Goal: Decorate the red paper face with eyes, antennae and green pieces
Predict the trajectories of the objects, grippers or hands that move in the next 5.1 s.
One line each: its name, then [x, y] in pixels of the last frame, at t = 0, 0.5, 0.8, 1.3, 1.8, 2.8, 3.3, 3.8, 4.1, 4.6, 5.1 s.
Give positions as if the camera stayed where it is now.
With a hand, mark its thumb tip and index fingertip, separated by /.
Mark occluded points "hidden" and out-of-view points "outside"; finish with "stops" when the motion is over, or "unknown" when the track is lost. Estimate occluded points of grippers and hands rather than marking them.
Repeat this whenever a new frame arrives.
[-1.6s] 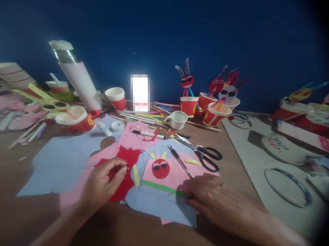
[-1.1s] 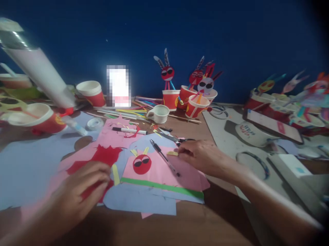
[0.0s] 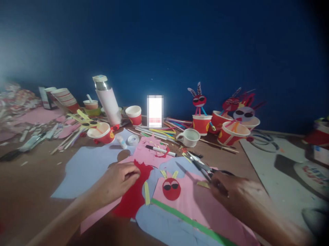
black pen: [199, 166] [217, 166] [224, 157] stops
pink paper with green-striped edge: [193, 204] [193, 204] [193, 204] [193, 204] [191, 203] [162, 183] [172, 171] [163, 164] [129, 159] [139, 163] [148, 156]
red paper face: [171, 189] [171, 189] [171, 189] [171, 189] [174, 196] hidden hidden hidden hidden hidden hidden
tapered yellow paper scrap: [203, 184] [203, 184] [203, 184] [203, 184] [206, 187] [235, 197] stops
left hand: [137, 174]/[141, 179] [121, 190]/[126, 191] [120, 195]/[124, 197] [126, 177]/[128, 179] [122, 192]/[123, 199] [159, 194]/[158, 205] [171, 189]/[177, 199] [181, 207]/[175, 220] [159, 181]/[153, 202] [151, 173]/[145, 184] [153, 179]/[147, 181]
right hand: [215, 184]/[217, 188] [228, 175]/[228, 178] [205, 206]/[198, 203] [213, 233]/[193, 216] [215, 226]/[196, 226] [202, 215]/[194, 204] [202, 182]/[205, 190] [205, 183]/[202, 188] [235, 153]/[227, 152] [233, 158]/[229, 159] [226, 175]/[219, 170]

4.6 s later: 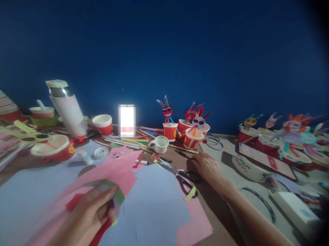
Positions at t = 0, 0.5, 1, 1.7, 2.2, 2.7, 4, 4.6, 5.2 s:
black-handled scissors: [177, 174] [177, 172] [174, 177] [147, 198] [144, 206] [142, 206] [143, 208] [149, 208] [145, 208]
pink paper with green-striped edge: [105, 179] [118, 168] [109, 164] [113, 151] [123, 159] [125, 160] [123, 162] [126, 160] [120, 159]
tapered yellow paper scrap: [191, 194] [191, 194] [189, 204] hidden hidden hidden hidden hidden hidden
left hand: [117, 188]/[110, 203] [120, 195]/[114, 198] [120, 190]/[115, 203] [125, 179]/[124, 182] [134, 188]/[133, 186] [135, 189]/[135, 182] [132, 191]/[132, 185] [132, 190]/[132, 187] [131, 188]/[131, 183]
right hand: [194, 160]/[192, 160] [189, 175]/[184, 172] [192, 185]/[183, 178] [175, 227]/[161, 205] [168, 238]/[158, 209] [170, 245]/[155, 213] [162, 238]/[156, 219] [168, 240]/[159, 216] [171, 243]/[158, 216]

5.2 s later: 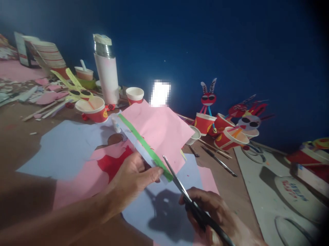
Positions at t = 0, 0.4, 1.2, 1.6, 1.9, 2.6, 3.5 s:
pink paper with green-striped edge: [155, 135] [156, 135] [156, 136] [154, 136] [158, 145] [166, 150] [166, 148]
left hand: [166, 168]/[165, 163] [164, 169]/[165, 165] [164, 168]/[163, 163] [161, 165]/[162, 162] [160, 161]/[159, 164] [156, 175]/[157, 173] [168, 182]/[173, 159]
right hand: [198, 239]/[183, 205] [193, 233]/[182, 207] [191, 225]/[179, 204] [194, 230]/[181, 211] [188, 226]/[182, 213] outside/[192, 228] [196, 236]/[185, 208]

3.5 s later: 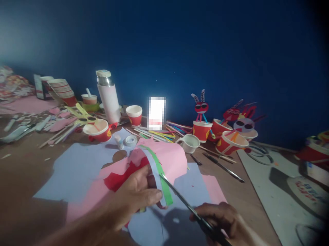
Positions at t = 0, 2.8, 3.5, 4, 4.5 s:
black-handled scissors: [193, 212] hidden hidden [256, 224] [205, 191]
pink paper with green-striped edge: [163, 161] [199, 173] [209, 191] [227, 197] [227, 197]
small green paper piece: hidden [160, 209] [180, 202] [180, 217] [180, 230]
left hand: [166, 194]/[171, 171] [170, 209]/[180, 203] [198, 181]/[194, 195] [192, 223]/[197, 200] [179, 227]/[192, 205]

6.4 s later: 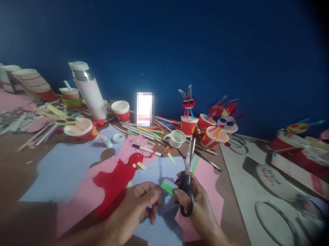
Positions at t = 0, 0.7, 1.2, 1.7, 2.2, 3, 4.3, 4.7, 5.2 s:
black-handled scissors: [187, 175] [172, 178] [167, 196] [167, 200] [165, 198] [164, 196] [166, 197] [167, 198] [176, 185]
small green paper piece: [168, 188] [151, 177] [150, 175] [150, 174] [153, 177] [152, 174] [156, 178] [153, 179] [149, 182]
left hand: [161, 188]/[161, 198] [152, 176]/[148, 184] [147, 174]/[145, 179] [146, 174]/[144, 179] [149, 177]/[148, 183] [151, 177]/[148, 181] [153, 179]/[152, 184] [150, 176]/[150, 184] [141, 181]/[144, 184]
right hand: [175, 186]/[179, 177] [168, 188]/[169, 184] [168, 218]/[166, 208] [171, 224]/[167, 215] [166, 218]/[166, 214] [168, 215]/[165, 211] [168, 217]/[167, 211] [170, 223]/[169, 214] [182, 210]/[173, 199]

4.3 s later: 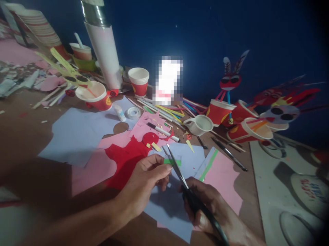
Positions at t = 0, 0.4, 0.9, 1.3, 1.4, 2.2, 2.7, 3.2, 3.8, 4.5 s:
black-handled scissors: [187, 188] [187, 189] [205, 180] [200, 186] [200, 185] [193, 172] [211, 169] [190, 181] [187, 185] [187, 186]
small green paper piece: [170, 162] [166, 163] [162, 164] [162, 164] [162, 164] [174, 193] [180, 182] [165, 150] [172, 163] [173, 164]
left hand: [172, 165]/[170, 170] [170, 162]/[169, 170] [159, 165]/[161, 168] [157, 162]/[159, 159] [156, 162]/[158, 160] [177, 190]/[174, 190] [185, 184]/[174, 186] [167, 151]/[165, 155] [171, 164]/[169, 165] [170, 165]/[169, 168]
right hand: [193, 216]/[184, 202] [195, 222]/[186, 205] [219, 216]/[194, 192] [217, 222]/[193, 195] [217, 219]/[191, 194] [191, 199]/[191, 176] [199, 183]/[200, 167] [196, 208]/[186, 191] [197, 214]/[181, 192] [194, 214]/[184, 197]

